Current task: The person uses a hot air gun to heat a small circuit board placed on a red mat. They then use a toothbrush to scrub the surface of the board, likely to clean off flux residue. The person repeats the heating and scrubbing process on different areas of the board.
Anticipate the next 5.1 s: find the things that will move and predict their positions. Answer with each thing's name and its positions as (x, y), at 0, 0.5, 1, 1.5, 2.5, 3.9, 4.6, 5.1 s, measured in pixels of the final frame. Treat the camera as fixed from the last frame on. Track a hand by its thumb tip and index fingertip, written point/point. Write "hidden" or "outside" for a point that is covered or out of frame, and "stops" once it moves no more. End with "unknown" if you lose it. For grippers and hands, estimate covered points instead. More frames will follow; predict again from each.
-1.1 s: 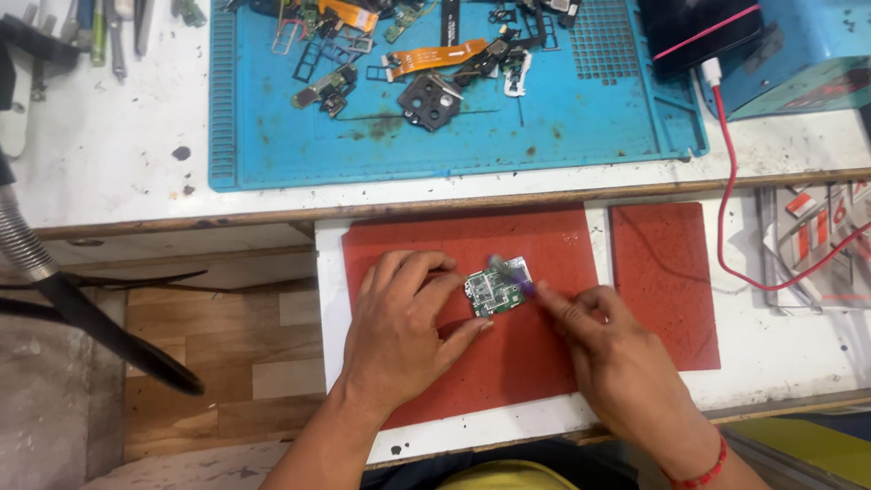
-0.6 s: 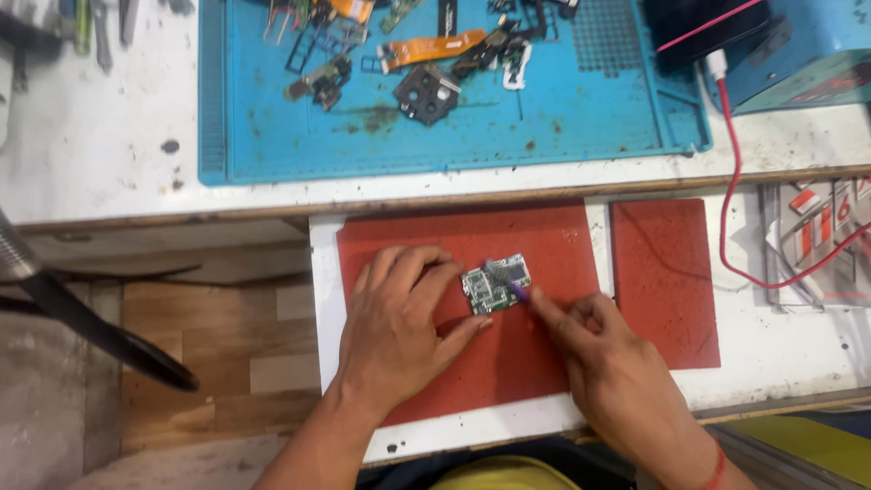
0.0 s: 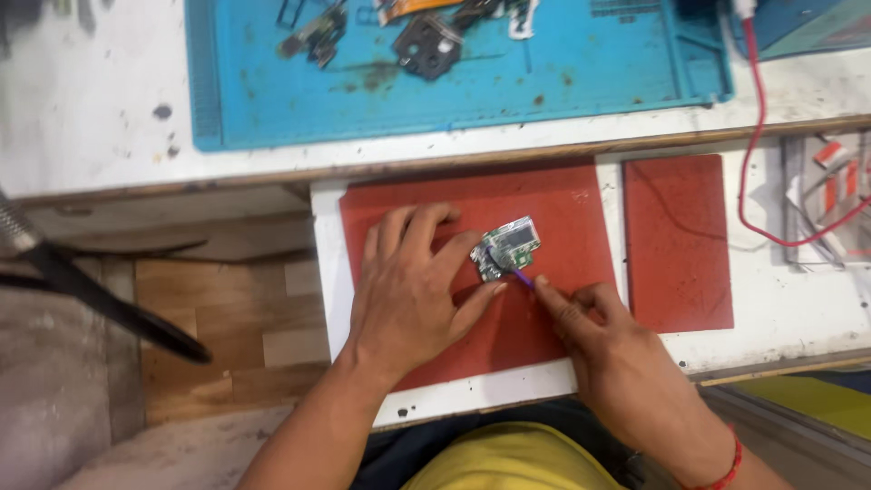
purple toothbrush: (539, 290) (567, 251) (556, 294) (537, 275) (479, 288) (496, 284) (503, 300) (482, 285)
small green circuit board: (505, 249) (510, 246) (515, 267) (515, 251) (513, 251) (522, 252) (515, 256) (514, 246)
left hand: (496, 292)/(474, 237) (496, 286)/(473, 239) (496, 296)/(474, 252) (510, 299)/(489, 252) (462, 317)/(474, 280) (490, 318)/(489, 295) (502, 325)/(497, 297) (482, 314)/(477, 300)
right hand: (580, 334)/(552, 279) (595, 318)/(565, 262) (564, 313)/(542, 262) (565, 306)/(555, 269) (554, 266)/(533, 215) (540, 274)/(540, 229) (551, 267)/(544, 235) (548, 257)/(539, 224)

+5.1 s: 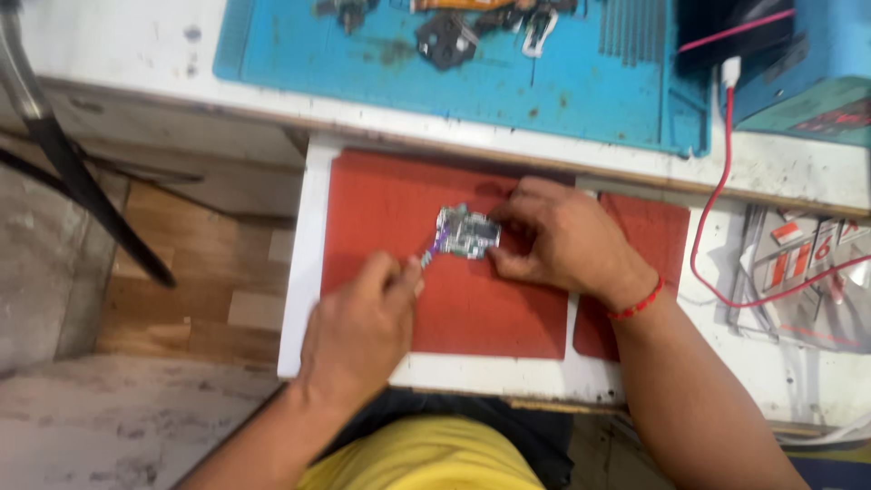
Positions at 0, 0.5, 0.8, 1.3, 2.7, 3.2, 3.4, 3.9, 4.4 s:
purple toothbrush: (425, 260) (434, 277) (437, 272) (414, 255) (420, 264) (425, 286) (430, 291) (413, 271) (404, 265)
left hand: (416, 288)/(415, 274) (416, 292)/(415, 274) (425, 294)/(426, 278) (414, 295)/(417, 279) (406, 290)/(408, 271) (401, 296)/(406, 278) (400, 296)/(405, 275) (402, 298)/(404, 277) (396, 297)/(395, 283)

